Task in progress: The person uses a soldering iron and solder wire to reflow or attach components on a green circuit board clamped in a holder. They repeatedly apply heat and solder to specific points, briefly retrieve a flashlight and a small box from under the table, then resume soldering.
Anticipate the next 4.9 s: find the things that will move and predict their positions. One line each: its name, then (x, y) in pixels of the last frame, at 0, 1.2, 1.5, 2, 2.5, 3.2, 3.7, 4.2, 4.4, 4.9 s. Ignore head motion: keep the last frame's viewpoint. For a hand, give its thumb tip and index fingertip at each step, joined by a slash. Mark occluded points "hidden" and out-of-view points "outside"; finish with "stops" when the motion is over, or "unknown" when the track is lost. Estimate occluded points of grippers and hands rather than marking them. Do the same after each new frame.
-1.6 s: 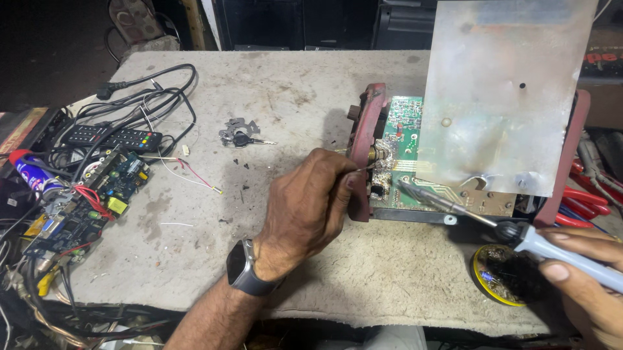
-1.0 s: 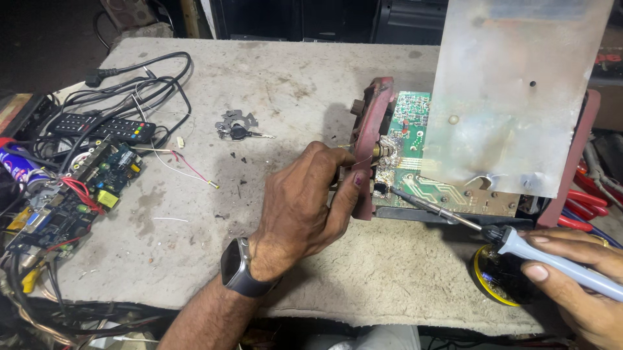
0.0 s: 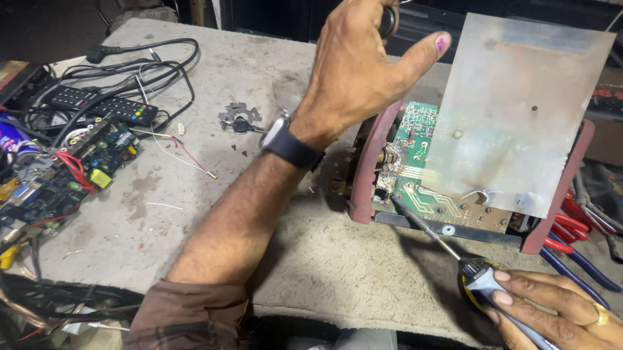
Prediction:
soldering iron with grey-blue handle: (472, 268) (505, 282) (506, 281) (502, 282) (499, 280) (494, 287) (493, 287) (503, 292) (507, 290) (508, 289)
small black spool of solder wire: (387, 21) (419, 51) stops
left hand: (437, 44)/(408, 6) (438, 53)/(435, 32) (438, 55)/(434, 37) stops
right hand: (490, 306)/(501, 292) (538, 318)/(542, 303) (531, 320)/(549, 309) (528, 318)/(541, 303) (522, 319)/(539, 310) (520, 320)/(530, 306) (512, 323)/(528, 314) (528, 332)/(545, 320) (532, 333)/(543, 315) (529, 327)/(549, 311)

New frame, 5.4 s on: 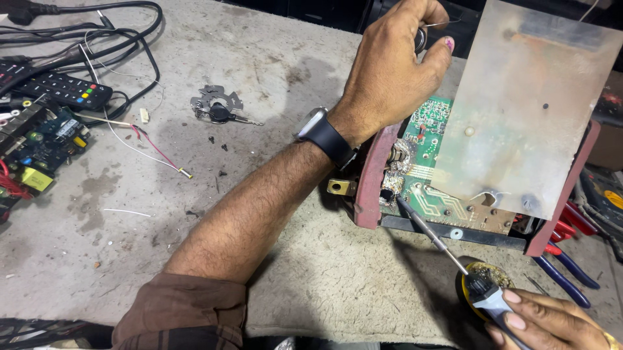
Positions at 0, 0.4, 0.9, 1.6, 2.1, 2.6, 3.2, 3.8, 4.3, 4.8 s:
soldering iron with grey-blue handle: (478, 286) (446, 291) (416, 304) (422, 305) (471, 272) (505, 248) (524, 243) (522, 256) stops
small black spool of solder wire: (420, 39) (413, 43) (404, 48) (402, 49) (406, 48) (417, 42) (430, 39) stops
left hand: (445, 40)/(440, 20) (442, 44)/(437, 24) (436, 49)/(433, 29) (432, 51)/(430, 29) (440, 47)/(432, 30) (449, 29)/(445, 32) (448, 30)/(448, 31) (449, 30)/(448, 31) (444, 33)/(447, 30) (442, 32)/(449, 30)
right hand: (508, 322)/(507, 302) (475, 327)/(470, 308) (443, 329)/(441, 313) (448, 349)/(447, 326) (502, 312)/(510, 290) (544, 271)/(525, 262) (571, 266)/(559, 257) (565, 285)/(568, 276) stops

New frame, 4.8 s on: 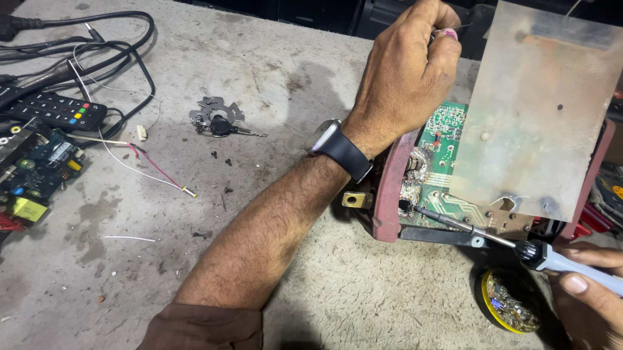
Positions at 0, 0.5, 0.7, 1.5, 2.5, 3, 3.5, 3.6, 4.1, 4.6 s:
soldering iron with grey-blue handle: (530, 253) (526, 251) (524, 253) (512, 258) (504, 259) (502, 258) stops
left hand: (445, 35)/(451, 32) (445, 35)/(450, 33) (443, 36)/(449, 32) (439, 37)/(446, 30) (440, 37)/(441, 37) (432, 37)/(438, 33) (433, 44)/(440, 46) stops
right hand: (575, 278)/(578, 269) (570, 277)/(575, 268) (566, 280)/(573, 270) (551, 286)/(553, 275) (538, 289)/(542, 275) (539, 288)/(542, 273) (541, 287)/(539, 273) (539, 286)/(538, 272) (540, 287)/(540, 274) (534, 287)/(534, 272)

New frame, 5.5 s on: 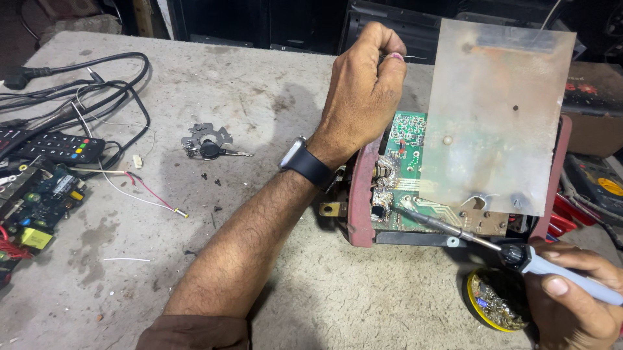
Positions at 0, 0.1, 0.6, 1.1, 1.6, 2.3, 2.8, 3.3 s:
soldering iron with grey-blue handle: (513, 255) (508, 256) (495, 255) (499, 258) (516, 246) (515, 252) (514, 258) (503, 268)
right hand: (552, 281)/(552, 269) (547, 282)/(547, 268) (526, 279)/(531, 266) (536, 284)/(540, 273) (564, 274)/(564, 261) unknown

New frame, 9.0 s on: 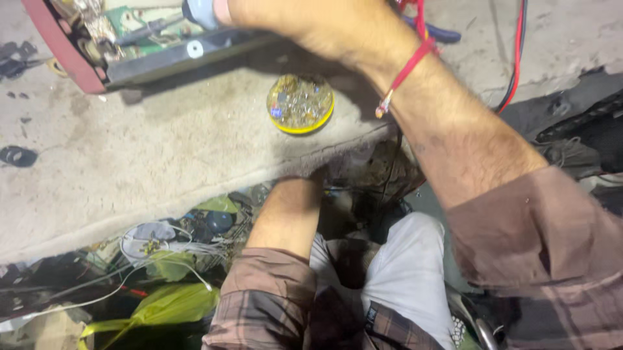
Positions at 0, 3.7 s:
left hand: (332, 101)/(316, 93) (262, 285)/(282, 270)

